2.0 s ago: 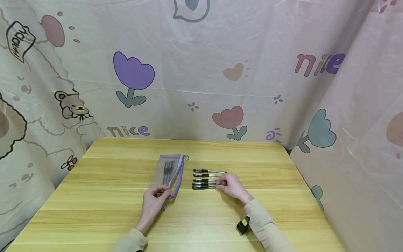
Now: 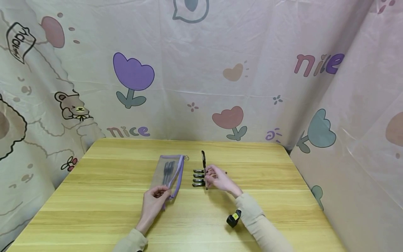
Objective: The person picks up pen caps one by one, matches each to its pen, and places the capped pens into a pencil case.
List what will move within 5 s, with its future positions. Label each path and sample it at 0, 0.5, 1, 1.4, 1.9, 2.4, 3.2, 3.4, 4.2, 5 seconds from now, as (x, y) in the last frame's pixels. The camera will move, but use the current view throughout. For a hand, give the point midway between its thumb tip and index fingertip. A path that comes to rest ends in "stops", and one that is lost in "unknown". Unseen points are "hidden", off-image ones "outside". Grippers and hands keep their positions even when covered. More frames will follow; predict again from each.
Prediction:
black-capped clear gel pen: (205, 169) (199, 170) (192, 172) (186, 175) (178, 178) (173, 179) hidden hidden hidden hidden
right hand: (201, 176) (194, 175) (187, 177) (181, 178) (173, 180) (170, 182) (179, 183) (185, 186) (211, 188) (216, 189)

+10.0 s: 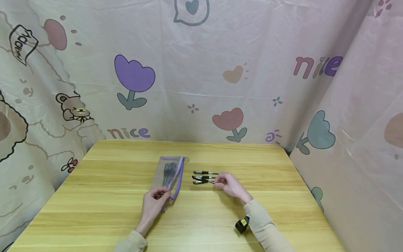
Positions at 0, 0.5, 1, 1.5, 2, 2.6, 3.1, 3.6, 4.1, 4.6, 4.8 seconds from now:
black-capped clear gel pen: (209, 182) (210, 180) (210, 177) (210, 175) (208, 174) (198, 177) (185, 179) (175, 180) (172, 180) hidden hidden
right hand: (211, 187) (210, 185) (209, 184) (207, 182) (205, 182) (194, 182) (180, 181) (169, 183) (165, 186) (172, 184) (182, 185)

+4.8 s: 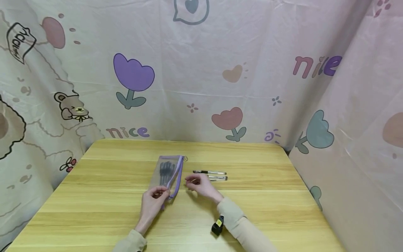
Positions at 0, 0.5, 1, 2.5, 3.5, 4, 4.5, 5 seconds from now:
black-capped clear gel pen: (210, 180) (210, 180) (210, 180) (210, 181) (206, 179) (204, 177) stops
right hand: (181, 185) (203, 185) (209, 184) (207, 184) (204, 183) (202, 182) (201, 182) (197, 182)

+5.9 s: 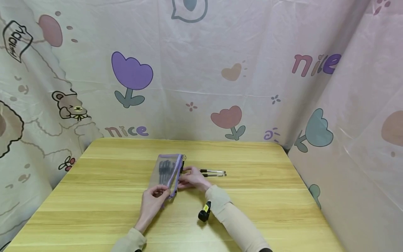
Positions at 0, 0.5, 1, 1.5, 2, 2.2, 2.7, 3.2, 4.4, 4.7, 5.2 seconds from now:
right hand: (175, 177) (168, 177) (173, 178) (198, 179) (207, 179) (208, 178) (208, 177) (207, 177) (203, 180) (202, 179) (199, 179)

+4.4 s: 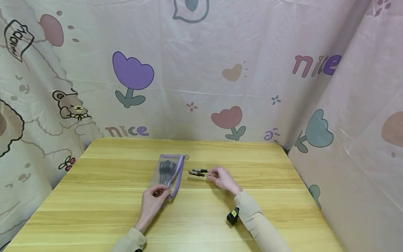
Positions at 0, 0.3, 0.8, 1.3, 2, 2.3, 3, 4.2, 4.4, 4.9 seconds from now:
black-capped clear gel pen: (206, 176) (204, 176) (203, 174) (195, 176) (178, 178) (174, 178) (172, 179) hidden hidden hidden
right hand: (204, 180) (202, 179) (200, 179) (190, 179) (174, 177) (170, 179) (169, 178) (208, 173) stops

